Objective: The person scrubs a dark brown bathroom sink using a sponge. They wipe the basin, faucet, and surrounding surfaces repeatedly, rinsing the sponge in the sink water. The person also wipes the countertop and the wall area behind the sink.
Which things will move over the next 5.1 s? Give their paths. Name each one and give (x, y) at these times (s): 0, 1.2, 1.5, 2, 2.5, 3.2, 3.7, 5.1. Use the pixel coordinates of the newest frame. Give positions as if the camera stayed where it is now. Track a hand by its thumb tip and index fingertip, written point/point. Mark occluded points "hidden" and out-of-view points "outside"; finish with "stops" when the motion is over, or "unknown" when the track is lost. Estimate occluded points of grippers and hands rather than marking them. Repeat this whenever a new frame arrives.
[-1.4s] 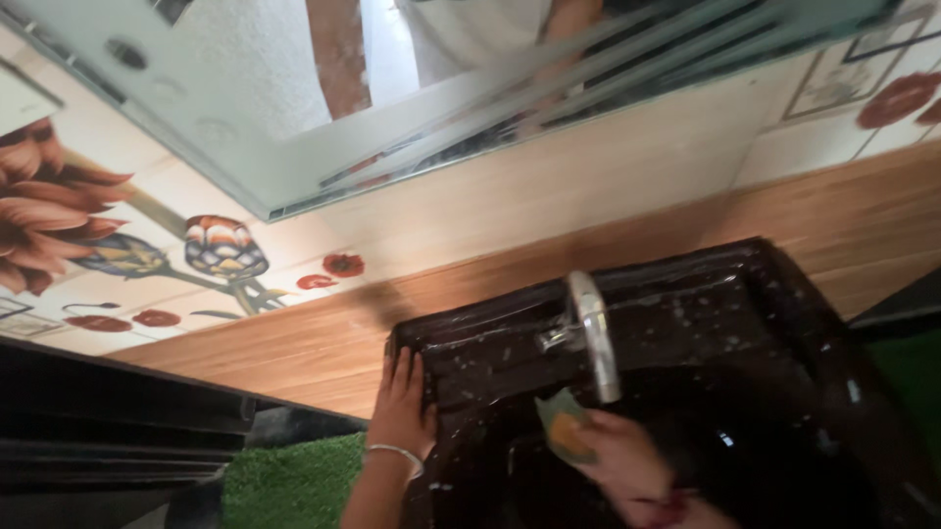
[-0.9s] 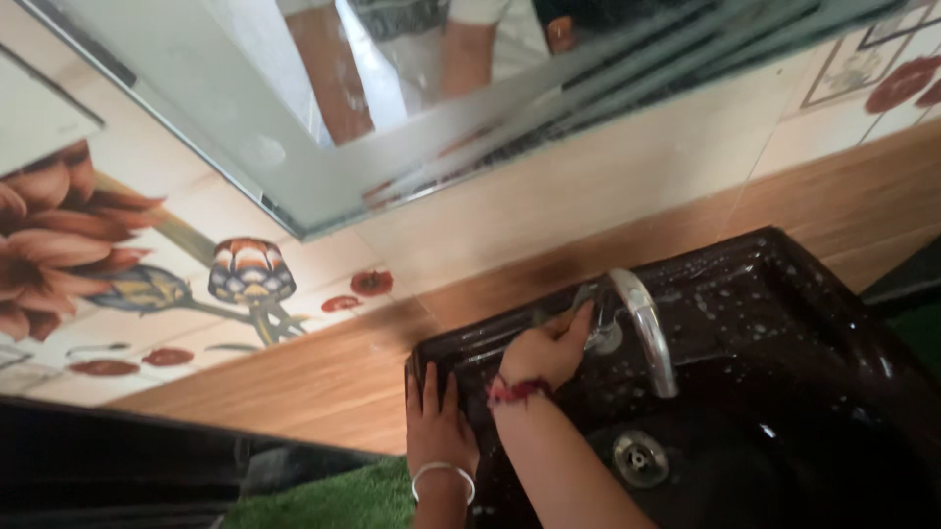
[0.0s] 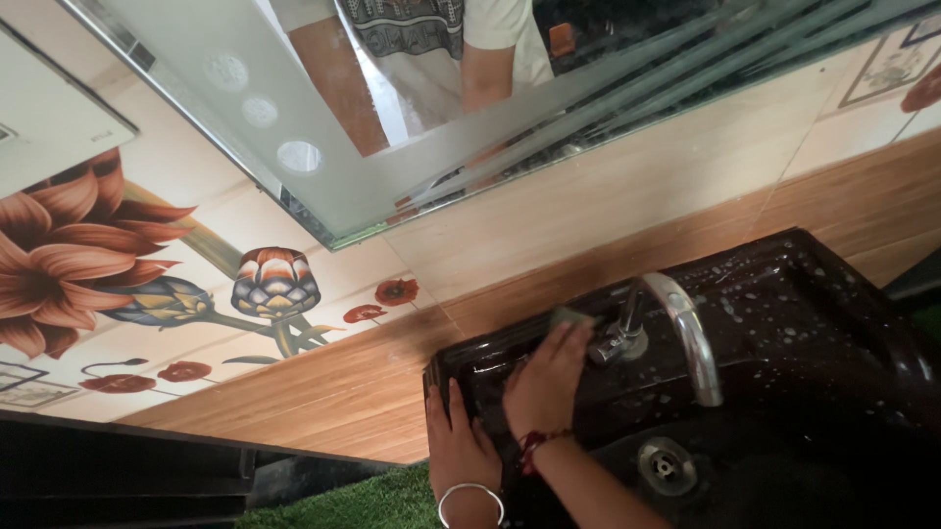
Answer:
green scouring pad: (570, 323) (489, 361) (459, 358) (469, 388) (473, 407) outside outside outside
left hand: (476, 422)/(448, 378) (448, 421)/(436, 397) (437, 423)/(422, 402) (428, 429)/(426, 417) (449, 390)/(429, 358) outside/(488, 512) outside outside
right hand: (521, 360)/(569, 321) (477, 404)/(476, 358) (471, 414)/(446, 369) (481, 430)/(440, 392) (482, 445)/(465, 402) outside outside outside

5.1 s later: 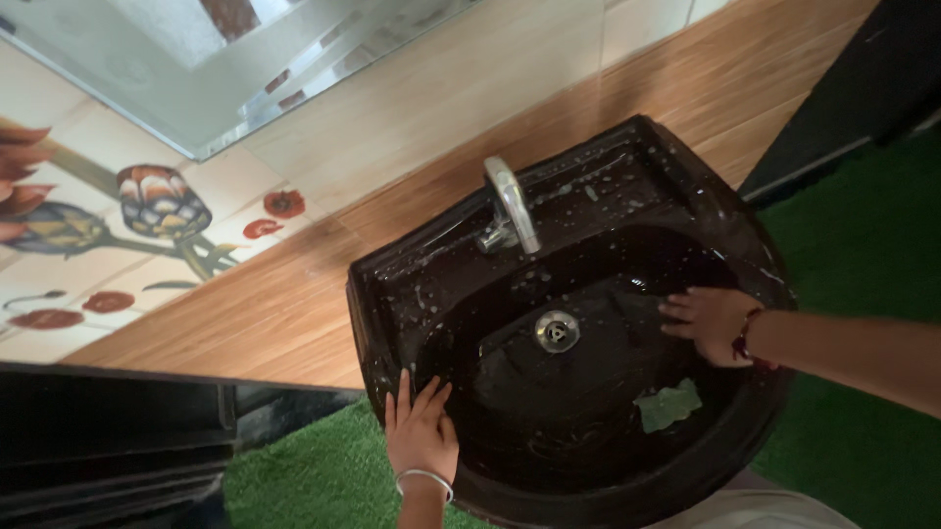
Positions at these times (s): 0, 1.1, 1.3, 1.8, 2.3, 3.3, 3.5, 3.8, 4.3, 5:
green scouring pad: (668, 406) (594, 428) (584, 471) (668, 404) (642, 393) (601, 351) (604, 350) (608, 359) (592, 355) (594, 371)
orange soap bar: hidden hidden hidden (654, 386) (632, 374) (602, 355) (594, 351) (589, 359) (579, 369) (567, 372)
left hand: (441, 413)/(448, 381) (443, 413)/(451, 387) (442, 413)/(452, 386) (442, 415)/(452, 388) (506, 399)/(502, 376) (608, 370)/(580, 338) (600, 367)/(577, 337) (598, 365)/(574, 338) (588, 364)/(569, 341) (577, 367)/(561, 345)
right hand: (730, 366)/(674, 353) (606, 444)/(589, 413) (589, 491)/(568, 459) (651, 396)/(634, 389) (641, 339)/(611, 366) (611, 340)/(588, 357) (610, 336)/(589, 354) (606, 339)/(591, 366) (602, 353)/(595, 387) (596, 351)/(597, 383)

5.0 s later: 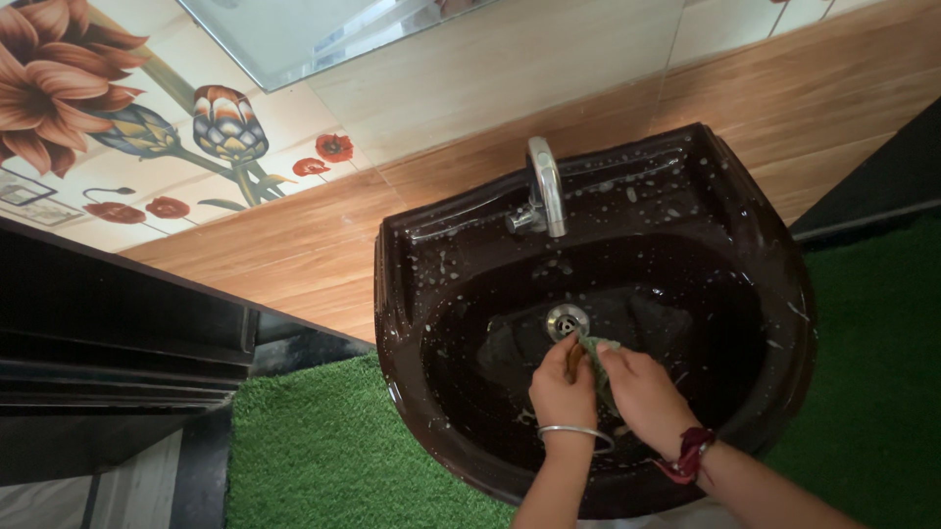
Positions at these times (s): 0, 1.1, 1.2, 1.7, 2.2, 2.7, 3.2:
green scouring pad: (600, 367) (613, 373) (618, 375) (627, 364) (641, 342) (626, 351) (597, 367)
orange soap bar: (573, 360) (574, 364) (576, 367) (588, 375) (567, 349) (566, 337) (561, 322)
left hand: (585, 358)/(575, 335) (593, 361)/(582, 343) (596, 364)/(585, 348) (597, 358)/(592, 342) (561, 327)/(575, 328) (550, 312)/(570, 317) (539, 298)/(562, 304)
right hand: (606, 347)/(599, 379) (622, 338)/(611, 365) (625, 338)/(616, 368) (637, 325)/(629, 353) (660, 308)/(624, 317) (641, 316)/(608, 325) (590, 325)/(581, 350)

